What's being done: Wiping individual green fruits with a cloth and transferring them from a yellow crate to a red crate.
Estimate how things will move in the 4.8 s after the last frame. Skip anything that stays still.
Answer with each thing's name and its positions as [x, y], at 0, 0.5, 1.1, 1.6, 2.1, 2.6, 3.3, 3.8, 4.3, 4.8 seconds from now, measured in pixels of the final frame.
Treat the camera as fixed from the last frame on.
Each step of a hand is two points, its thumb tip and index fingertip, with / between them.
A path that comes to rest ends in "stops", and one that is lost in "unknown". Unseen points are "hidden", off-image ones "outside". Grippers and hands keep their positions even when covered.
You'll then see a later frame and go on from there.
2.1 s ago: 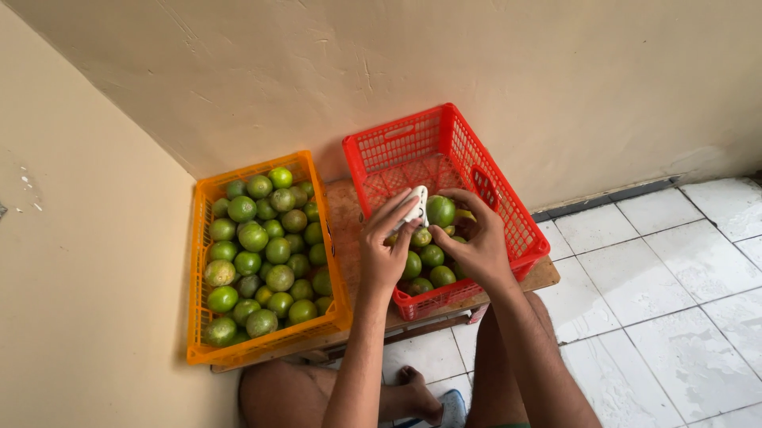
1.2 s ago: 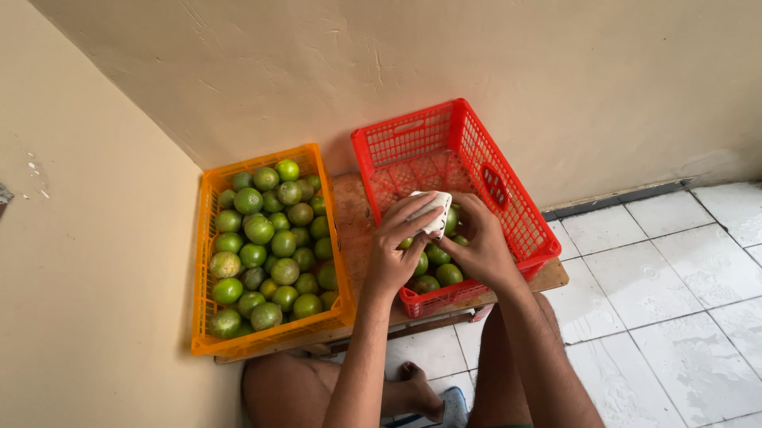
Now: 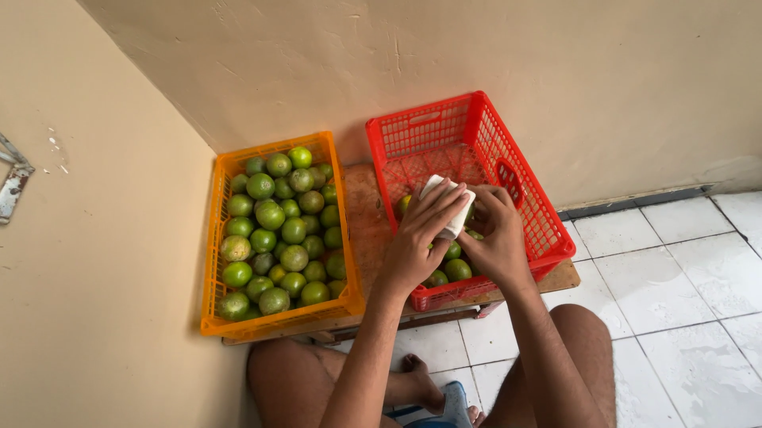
white cloth with red print: [449, 203] [436, 197] [439, 195] [444, 204] [444, 203] [449, 194] [453, 202] [439, 187] [431, 199] [446, 228]
left hand: [456, 226]/[471, 195] [435, 208]/[445, 180] [438, 212]/[451, 187] [446, 223]/[465, 207] [439, 220]/[463, 201] [448, 213]/[471, 189] [456, 224]/[488, 207] [431, 197]/[446, 170] [425, 192]/[432, 188] [428, 200]/[439, 201]
right hand: [453, 226]/[461, 188] [441, 223]/[453, 184] [440, 221]/[458, 182] [442, 224]/[458, 180] [445, 225]/[463, 180] [449, 223]/[477, 166] [440, 226]/[460, 177] [440, 230]/[464, 175] [450, 222]/[488, 168] [445, 229]/[474, 191]

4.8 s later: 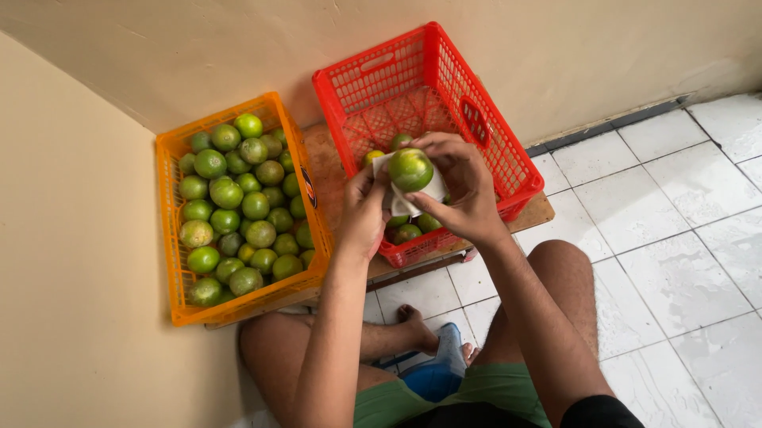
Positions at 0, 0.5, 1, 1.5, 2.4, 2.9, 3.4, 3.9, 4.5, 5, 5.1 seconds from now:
white cloth with red print: [408, 193] [391, 162] [386, 158] [361, 133] [363, 134] [363, 135] [363, 134] [365, 133] [364, 134] stops
green citrus fruit: [410, 170] [414, 168] [476, 124] [395, 117] [420, 115] hidden hidden hidden hidden [438, 129] [438, 129]
left hand: [384, 166]/[398, 165] [395, 178]/[409, 154] [379, 169]/[389, 137] [354, 145]/[350, 113] [355, 143]/[353, 116] [357, 141]/[353, 116] [356, 140]/[353, 114] [355, 140]/[356, 112] [355, 139]/[355, 115] [349, 136]/[347, 116] [347, 137]/[346, 119]
right hand: [400, 195]/[424, 150] [402, 189]/[409, 145] [476, 130]/[489, 105] [393, 131]/[394, 110] [415, 122]/[423, 109] [444, 138]/[445, 138] [421, 140]/[413, 144] [424, 129]/[414, 123] [431, 130]/[433, 127] [391, 146]/[387, 137] [393, 166]/[379, 154]

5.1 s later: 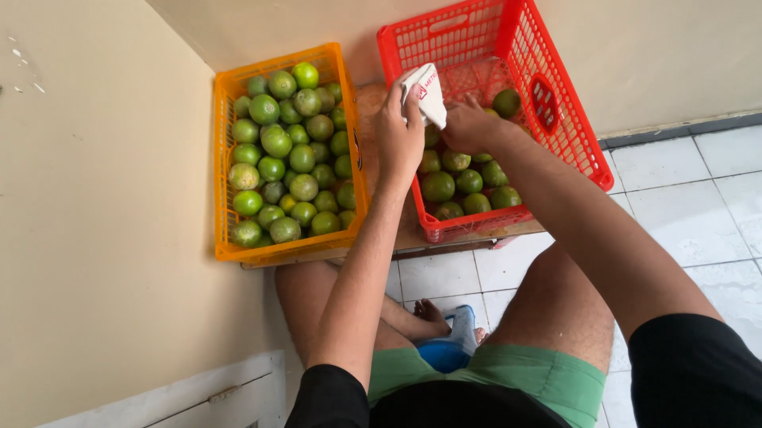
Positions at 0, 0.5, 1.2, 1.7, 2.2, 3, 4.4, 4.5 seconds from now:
white cloth with red print: [425, 94] [421, 92] [421, 94] [421, 94] [420, 94] [423, 94] [373, 92] [299, 101]
left hand: [413, 94]/[415, 74] [410, 91]/[413, 75] [409, 95]/[412, 77] [409, 94]/[412, 77] [408, 93]/[411, 77] [411, 93]/[415, 78] [362, 94]/[362, 69] [288, 105]/[280, 78]
right hand: [447, 134]/[435, 120] [453, 127]/[445, 125] [512, 117]/[509, 114] [511, 112]/[508, 110] [507, 120]/[501, 109] [536, 132]/[498, 101] [511, 103]/[504, 83] [509, 104]/[502, 82]

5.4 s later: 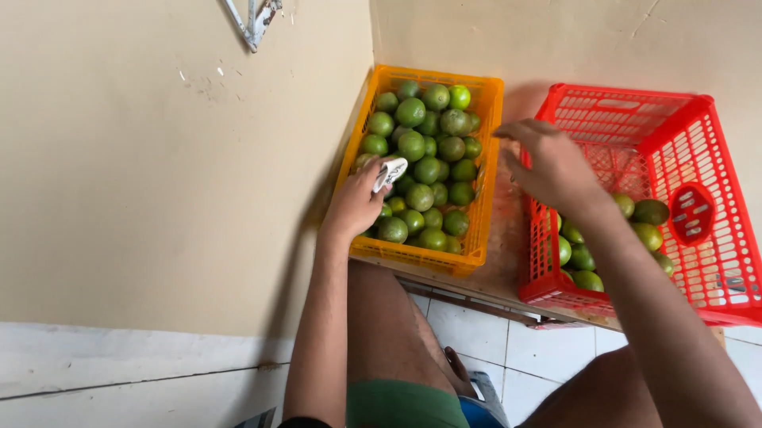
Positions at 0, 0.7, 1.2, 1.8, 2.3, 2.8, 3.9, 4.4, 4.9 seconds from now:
white cloth with red print: [389, 174] [393, 167] [406, 154] [646, 212] [639, 215] [639, 213] [627, 243] [676, 223] [676, 228]
green citrus fruit: [427, 170] [459, 140] [646, 210] [687, 241] [676, 237] [681, 234] [639, 224] [616, 222] [624, 225]
left hand: [386, 186]/[389, 161] [384, 183]/[386, 154] [409, 170]/[396, 147] [651, 228]/[642, 204] [645, 230]/[622, 214] [643, 234]/[621, 212] [646, 249]/[651, 202] [615, 243]/[622, 200] [625, 245]/[640, 196]
right hand: [510, 159]/[498, 134] [460, 161]/[459, 118] [629, 225]/[655, 184] [686, 248]/[710, 212] [677, 241]/[692, 210] [673, 242]/[719, 206] [633, 242]/[638, 224] [646, 242]/[677, 204] [659, 241]/[690, 207]

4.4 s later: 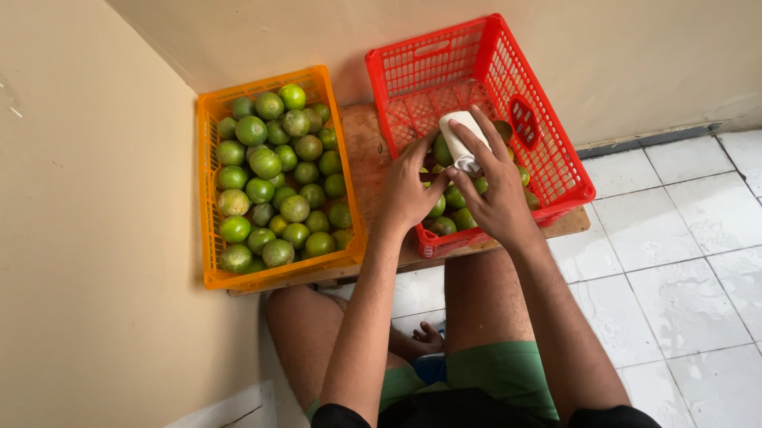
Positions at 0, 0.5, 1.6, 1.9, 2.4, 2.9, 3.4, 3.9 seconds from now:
white cloth with red print: [462, 139] [469, 141] [475, 145] [474, 145] [462, 156] [463, 139] [462, 142] [464, 158]
green citrus fruit: [446, 150] [446, 152] [460, 162] [458, 159] [451, 154] [444, 149] [447, 155] [443, 149]
left hand: [450, 170]/[439, 129] [453, 170]/[441, 122] [454, 182]/[452, 150] [456, 178]/[448, 149] [452, 175]/[447, 154] [446, 170]/[436, 140] [449, 174]/[440, 145] [447, 171]/[431, 139]
right hand: [451, 166]/[452, 123] [462, 159]/[471, 118] [465, 155]/[454, 133] [465, 160]/[453, 141] [455, 185]/[436, 174] [459, 162]/[441, 138] [457, 165]/[443, 146] [466, 154]/[458, 138]

